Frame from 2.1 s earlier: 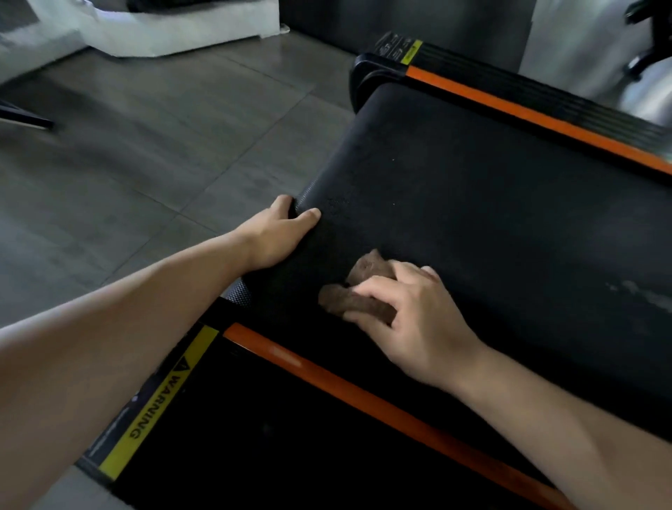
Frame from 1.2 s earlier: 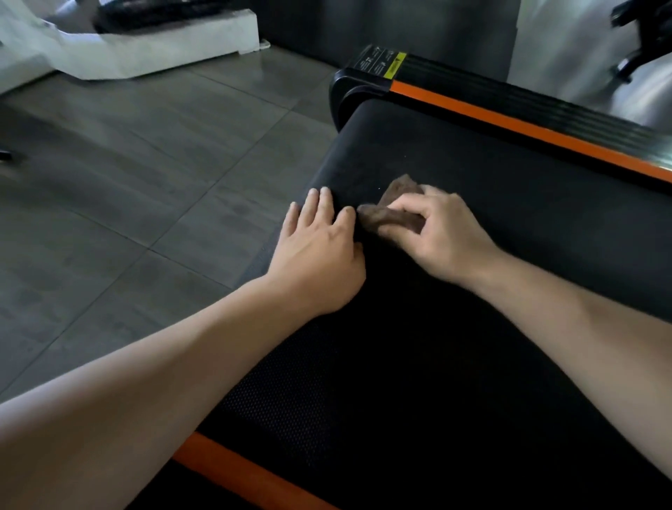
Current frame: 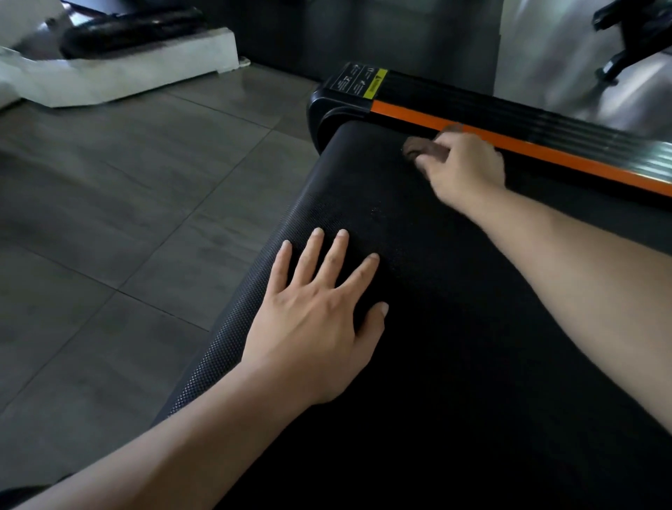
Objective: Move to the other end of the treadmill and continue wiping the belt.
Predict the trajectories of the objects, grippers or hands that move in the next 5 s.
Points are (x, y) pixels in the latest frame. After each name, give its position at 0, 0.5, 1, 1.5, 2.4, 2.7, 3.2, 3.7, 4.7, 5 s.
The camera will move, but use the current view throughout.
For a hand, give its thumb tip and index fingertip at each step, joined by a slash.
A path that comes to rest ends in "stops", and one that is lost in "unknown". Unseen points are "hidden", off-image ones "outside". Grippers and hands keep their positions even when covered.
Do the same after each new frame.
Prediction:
small brown cleaning cloth: (429, 148) (459, 147) (436, 183) (449, 228) (466, 262) (421, 363) (484, 371) (498, 418) (477, 184) (458, 168)
left hand: (385, 302)/(376, 248) (387, 302)/(375, 248) (384, 301)/(375, 248) (385, 304)/(374, 248) (375, 367)/(358, 296) (347, 378)/(355, 315) (336, 374)/(357, 318) (381, 380)/(365, 313) (456, 352)/(430, 282) (456, 351)/(430, 281)
right hand: (420, 153)/(428, 157) (451, 146)/(457, 154) (421, 192)/(426, 190) (434, 242)/(442, 240) (444, 271)/(455, 267) (406, 382)/(417, 370) (458, 384)/(472, 374) (483, 439)/(490, 419) (462, 194)/(470, 192) (444, 175)/(452, 174)

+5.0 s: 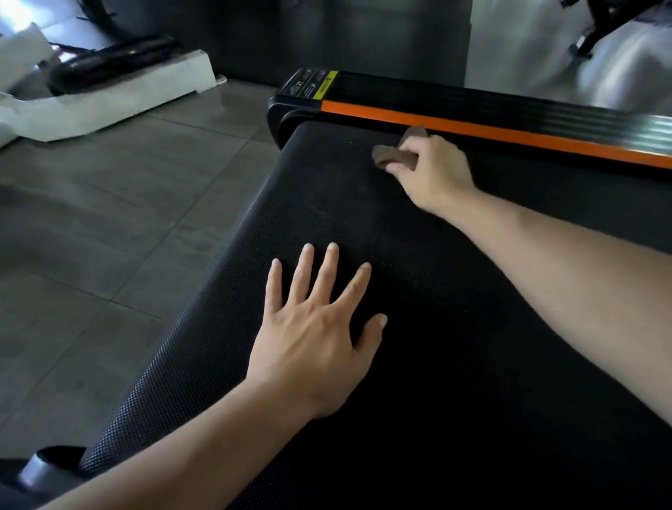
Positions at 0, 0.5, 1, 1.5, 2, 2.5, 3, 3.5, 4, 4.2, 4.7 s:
small brown cleaning cloth: (399, 154) (484, 148) (478, 186) (452, 298) (468, 384) (534, 393) (573, 361) (555, 339) (533, 282) (529, 184) (519, 149)
left hand: (383, 314)/(367, 256) (384, 315)/(367, 257) (384, 313)/(365, 256) (382, 315)/(362, 260) (380, 339)/(367, 287) (383, 386)/(371, 317) (406, 378)/(375, 311) (435, 354)/(398, 299) (475, 303)/(449, 259) (490, 294)/(456, 249) (515, 293)/(476, 242)
right hand: (387, 162)/(397, 160) (469, 154)/(479, 160) (463, 191)/(473, 193) (437, 314)/(447, 307) (450, 415)/(457, 395) (518, 411)/(521, 390) (554, 376)/(565, 361) (543, 354)/(550, 345) (518, 305)/(519, 294) (510, 195)/(518, 190) (511, 150)/(519, 149)

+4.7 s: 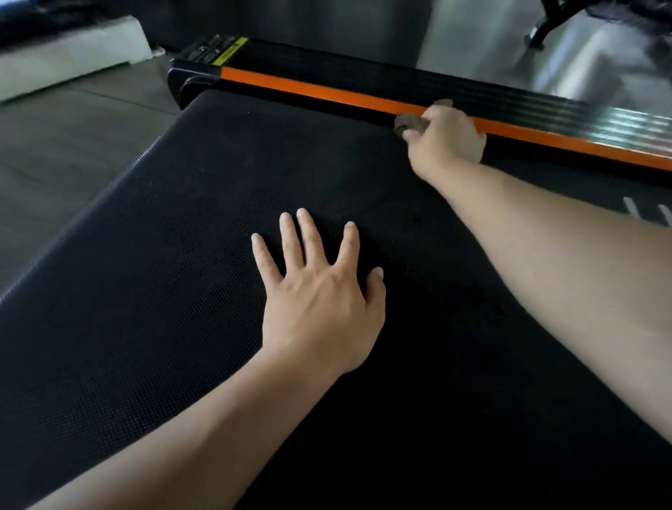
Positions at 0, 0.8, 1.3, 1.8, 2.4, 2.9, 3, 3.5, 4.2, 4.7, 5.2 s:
small brown cleaning cloth: (415, 123) (442, 145) (429, 210) (444, 247) (446, 277) (428, 479) (444, 419) (565, 357) (515, 289) (515, 236) (469, 268)
left hand: (376, 266)/(347, 215) (376, 265)/(347, 217) (376, 267)/(346, 220) (357, 324)/(338, 264) (350, 350)/(331, 280) (335, 337)/(328, 285) (336, 337)/(329, 285) (340, 336)/(325, 286) (396, 332)/(386, 278) (395, 332)/(385, 279) (396, 318)/(385, 279)
right hand: (406, 124)/(416, 124) (431, 149)/(440, 152) (415, 225)/(428, 221) (433, 262)/(444, 252) (436, 279)/(456, 264) outside/(420, 496) (440, 440)/(448, 415) (540, 374)/(550, 364) (504, 303)/(515, 288) (501, 243)/(512, 240) (459, 281)/(467, 271)

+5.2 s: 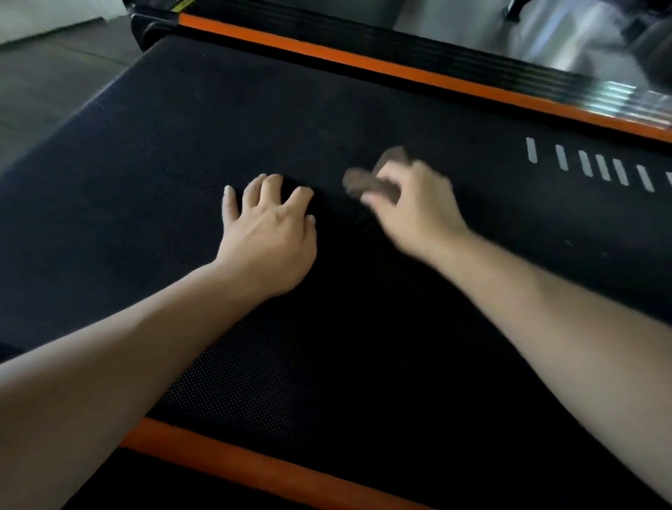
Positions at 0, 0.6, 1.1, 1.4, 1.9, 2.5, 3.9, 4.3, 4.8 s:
small brown cleaning cloth: (374, 181) (421, 110) (409, 87) (444, 91) (446, 110) (473, 140) (455, 294) (495, 353) (490, 377)
left hand: (308, 215)/(306, 191) (338, 176)/(332, 145) (338, 174)/(331, 143) (339, 175)/(331, 142) (339, 176)/(330, 144) (338, 177)/(330, 147) (354, 289)/(343, 239) (368, 277)/(340, 246) (395, 282)/(387, 236)
right hand: (364, 191)/(374, 185) (406, 116)/(417, 118) (402, 91)/(410, 90) (431, 92)/(441, 97) (434, 117)/(443, 119) (459, 153)/(468, 153) (447, 304)/(457, 303) (491, 368)/(489, 359) (482, 405)/(476, 391)

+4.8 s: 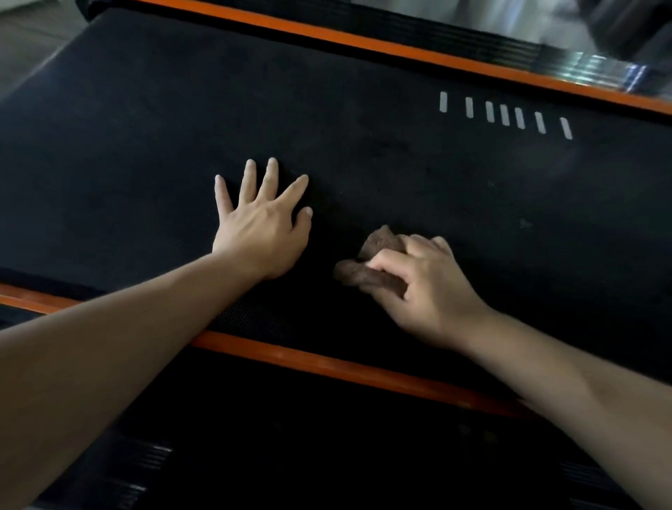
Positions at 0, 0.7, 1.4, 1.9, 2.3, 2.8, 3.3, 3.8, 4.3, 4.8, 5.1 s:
small brown cleaning cloth: (371, 269) (400, 136) (426, 76) (429, 78) (442, 89) (435, 143) (451, 177) (453, 218) (438, 306) (469, 255) (481, 177)
left hand: (307, 209)/(304, 174) (339, 166)/(332, 143) (348, 158)/(339, 130) (349, 159)/(340, 128) (349, 158)/(340, 130) (348, 160)/(338, 133) (346, 168)/(338, 143) (349, 238)/(342, 196) (347, 238)/(340, 199) (395, 208)/(385, 174) (409, 208)/(398, 174)
right hand: (359, 286)/(365, 285) (392, 146)/(400, 142) (421, 76)/(428, 77) (424, 83)/(433, 82) (432, 95)/(441, 98) (426, 157)/(436, 157) (439, 188)/(451, 185) (436, 229)/(448, 228) (425, 323)/(432, 313) (453, 273)/(459, 267) (468, 187)/(480, 182)

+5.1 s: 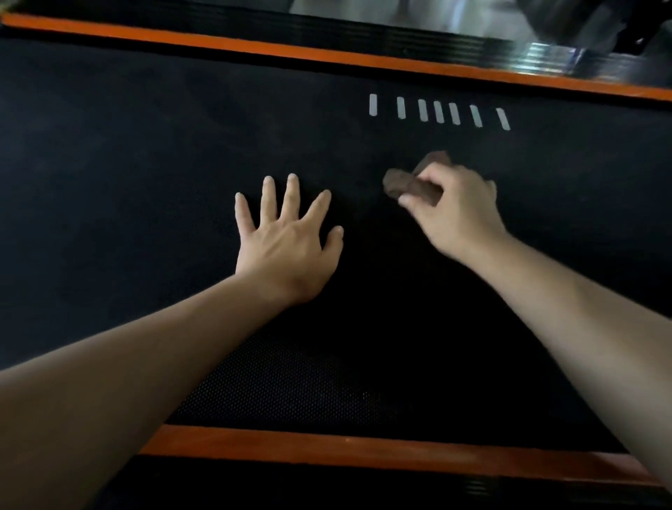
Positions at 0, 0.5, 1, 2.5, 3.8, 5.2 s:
small brown cleaning cloth: (415, 182) (382, 142) (399, 82) (466, 125) (491, 275) (525, 152)
left hand: (338, 227)/(325, 189) (357, 193)/(343, 156) (364, 194)/(346, 156) (363, 197)/(343, 161) (368, 299)/(349, 249) (484, 269)/(448, 229)
right hand: (403, 194)/(415, 187) (370, 158)/(381, 155) (391, 84)/(401, 83) (453, 129)/(465, 131) (477, 289)/(486, 280) (517, 160)/(523, 151)

